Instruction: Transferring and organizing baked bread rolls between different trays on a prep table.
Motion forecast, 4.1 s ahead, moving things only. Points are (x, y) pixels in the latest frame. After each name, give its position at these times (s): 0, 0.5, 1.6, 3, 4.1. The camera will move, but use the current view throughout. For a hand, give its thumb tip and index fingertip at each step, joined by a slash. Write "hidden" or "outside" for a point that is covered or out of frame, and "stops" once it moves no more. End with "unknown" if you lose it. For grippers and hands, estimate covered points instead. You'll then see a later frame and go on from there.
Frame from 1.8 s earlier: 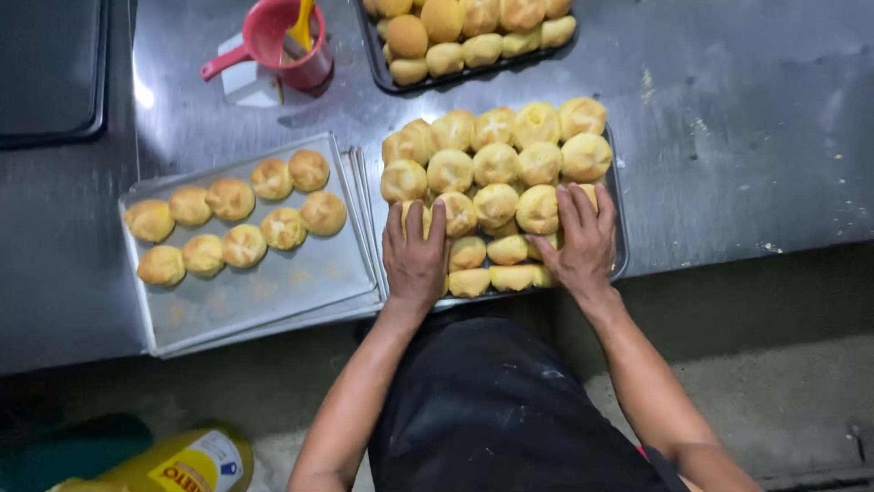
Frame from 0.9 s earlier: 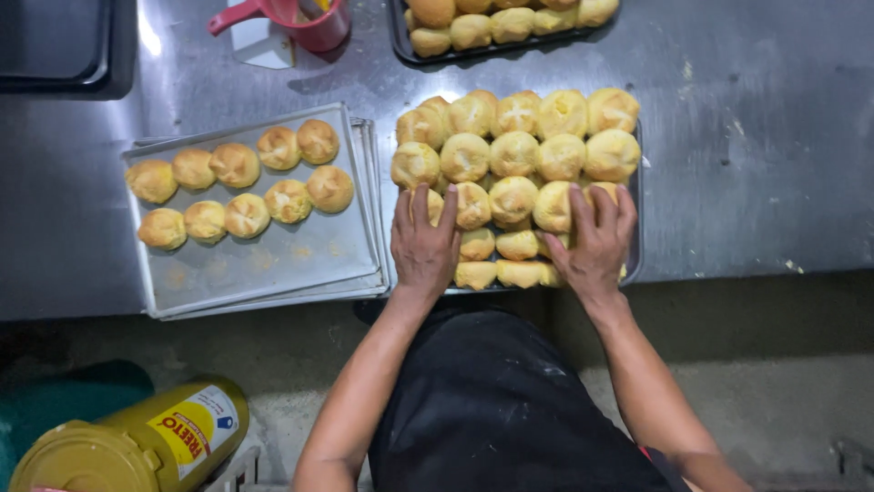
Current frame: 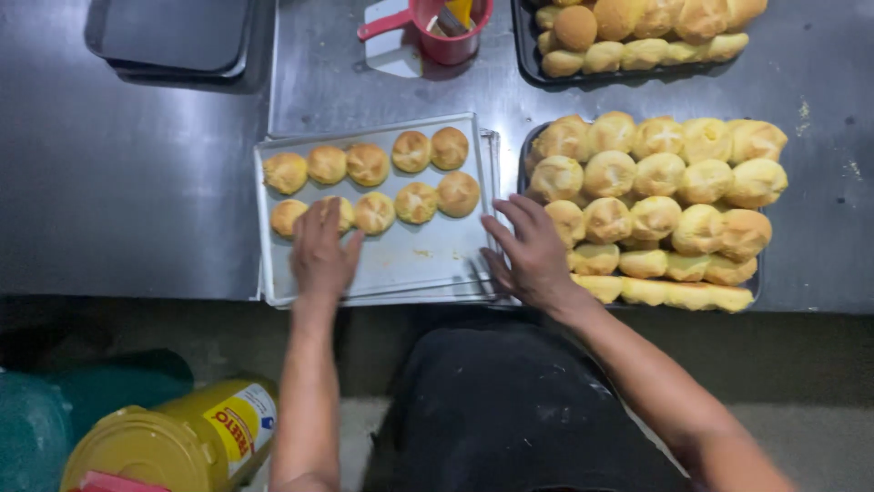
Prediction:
row of five bread rolls: (374, 212) (370, 219) (546, 275) (636, 269) (656, 277)
left hand: (363, 238)/(341, 200) (316, 246)/(314, 202) (502, 299)/(511, 252) (544, 292)/(538, 247) (544, 240)/(516, 204)
right hand: (489, 248)/(491, 214) (406, 232)/(419, 186) (581, 301)/(617, 249) (586, 291)/(591, 251) (685, 270)/(725, 237)

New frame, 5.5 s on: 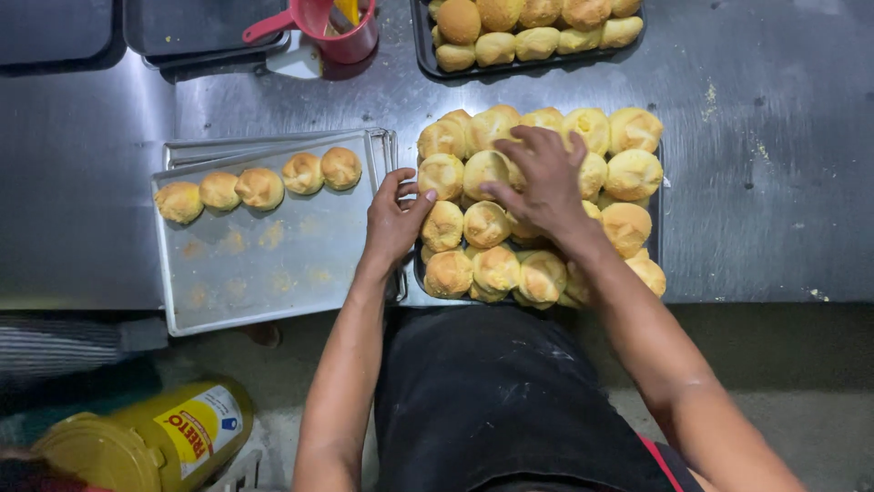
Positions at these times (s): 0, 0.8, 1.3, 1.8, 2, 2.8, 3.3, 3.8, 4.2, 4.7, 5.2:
black tray piled with bread rolls: (541, 208) (541, 208) (541, 208) (536, 201) (540, 204) (543, 201) (537, 204) (370, 248) (207, 329) (107, 379) (23, 365)
left hand: (434, 194)/(419, 176) (445, 147)/(422, 125) (425, 153)/(410, 126) (412, 183)/(420, 216) (409, 176)/(412, 212) (414, 197)/(426, 203) (412, 213)/(426, 210) (240, 306)/(261, 291) (156, 439)/(167, 420) (147, 486)/(149, 470) (44, 465)/(47, 452)
right hand: (483, 190)/(498, 146) (627, 164)/(660, 123) (626, 183)/(661, 134) (692, 223)/(662, 232) (685, 219)/(664, 236) (691, 204)/(661, 231) (706, 195)/(671, 215) (544, 160)/(507, 193) (299, 204)/(304, 240) (101, 251)/(137, 280) (41, 240)/(77, 268)

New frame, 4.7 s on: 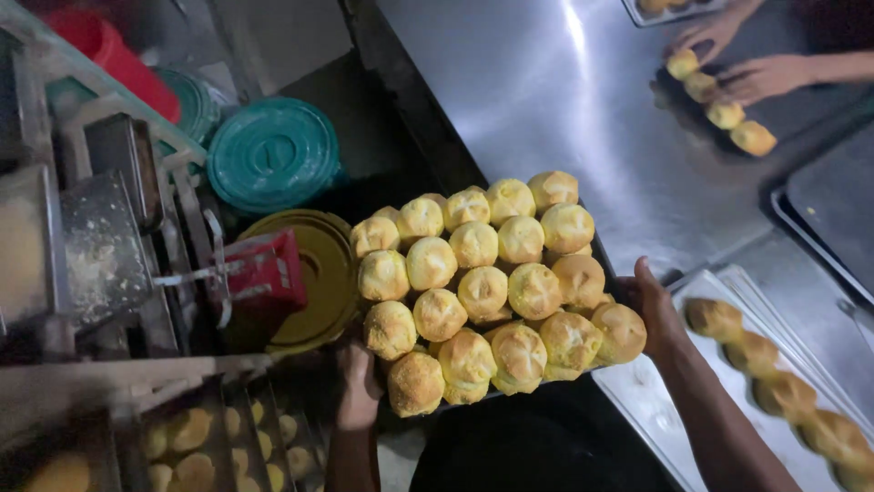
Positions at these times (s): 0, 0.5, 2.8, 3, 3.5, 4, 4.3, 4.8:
black tray piled with bread rolls: (489, 291) (440, 189) outside stops
stack of silver baking sheets: (731, 403) (731, 403) (731, 403) (731, 403) (731, 403) (654, 429) (655, 433) (623, 415)
left hand: (354, 335)/(363, 324) (332, 223)/(339, 216) outside outside (426, 61)/(435, 71) (460, 117)/(467, 128) (478, 180)/(478, 190) (489, 242)/(489, 248)
right hand: (644, 259)/(602, 281) (557, 152)/(531, 181) (468, 205)/(475, 210) (448, 189)/(454, 197) (489, 373)/(487, 377) (574, 419)/(569, 411) (567, 465)/(553, 474) outside

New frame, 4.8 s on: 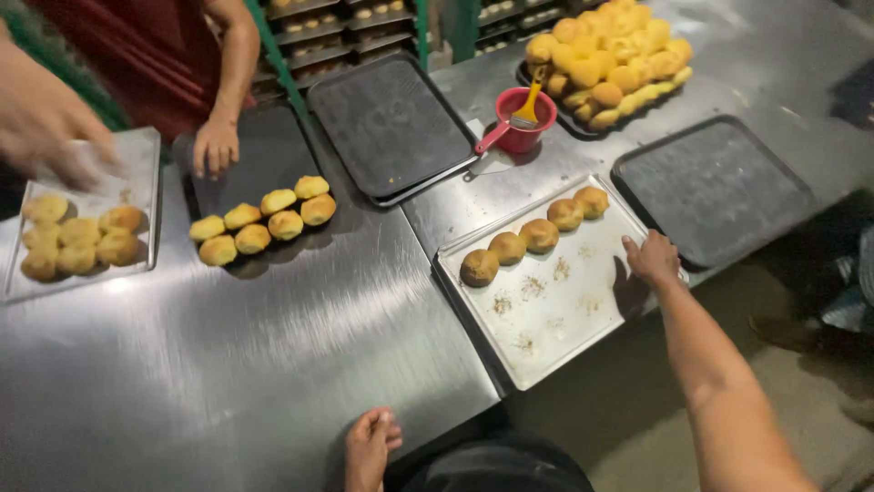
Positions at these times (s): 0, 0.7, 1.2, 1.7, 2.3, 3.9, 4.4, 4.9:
stack of silver baking sheets: (553, 280) (536, 264) (479, 300) (350, 360) (150, 385) (14, 456) stops
dark gray plastic tray: (712, 190) (712, 190) (712, 190) (712, 190) (712, 190) (712, 190) (596, 255) (498, 311)
left hand: (386, 413)/(391, 411) (433, 361)/(432, 364) (408, 356)/(407, 380) (276, 407)/(288, 431) outside (315, 468)/(299, 481) (297, 474)/(283, 481) (299, 436)/(293, 424)
right hand: (624, 233)/(657, 217) (607, 211)/(623, 220) (553, 233)/(572, 241) (437, 280)/(467, 285) (275, 328)/(299, 323) (655, 222)/(690, 222) unknown

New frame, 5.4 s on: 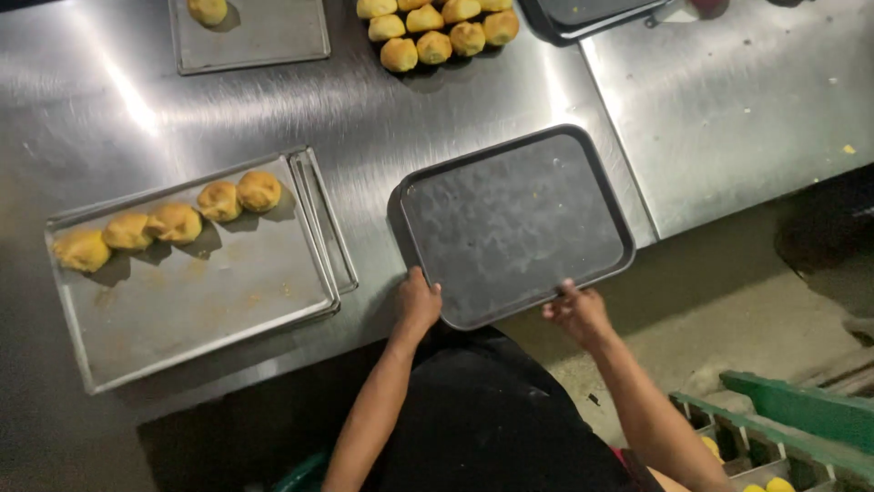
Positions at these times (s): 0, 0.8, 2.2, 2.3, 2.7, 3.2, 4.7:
row of five bread rolls: (175, 221) (175, 221) (175, 221) (175, 221) (99, 225) (121, 228) (457, 156)
stack of silver baking sheets: (198, 269) (198, 269) (180, 269) (187, 271) stops
dark gray plastic tray: (513, 227) (465, 242) stops
left hand: (442, 286)/(423, 278) (100, 397)/(95, 399) (45, 340)/(55, 347) (52, 328)/(16, 312) (113, 258)/(122, 213) (133, 258)/(127, 219) (372, 205)/(350, 153)
right hand: (561, 283)/(552, 294) (417, 277)/(426, 278) (253, 153)/(282, 163) (242, 174)/(271, 159) (218, 226)/(223, 186) (209, 232)/(201, 191) (530, 177)/(542, 120)

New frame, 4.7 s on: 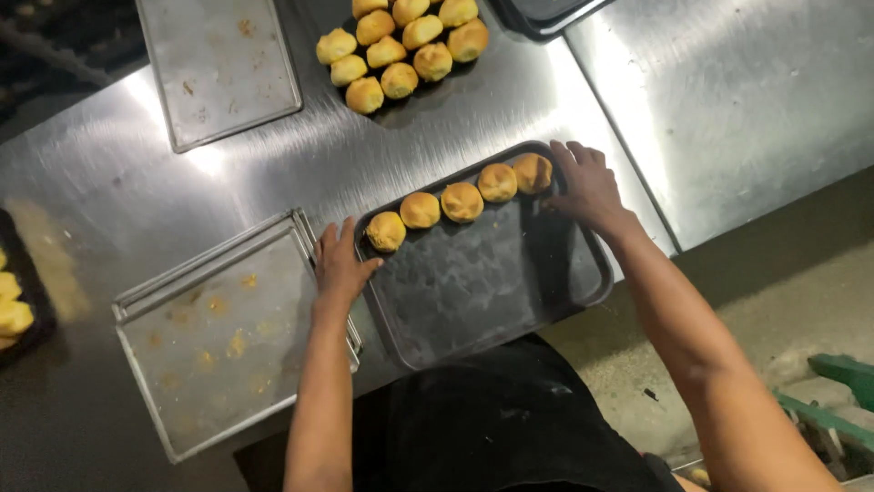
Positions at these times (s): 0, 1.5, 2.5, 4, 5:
row of five bread rolls: (462, 201) (467, 214) (448, 278) stops
metal baking sheet with fifteen rolls: hidden hidden hidden outside (395, 434)
left hand: (384, 264)/(354, 218) (395, 271)/(371, 231) (444, 346)/(461, 360) outside (266, 442)/(286, 443)
right hand: (545, 210)/(550, 146) (535, 215)/(542, 159) outside/(703, 490) outside outside

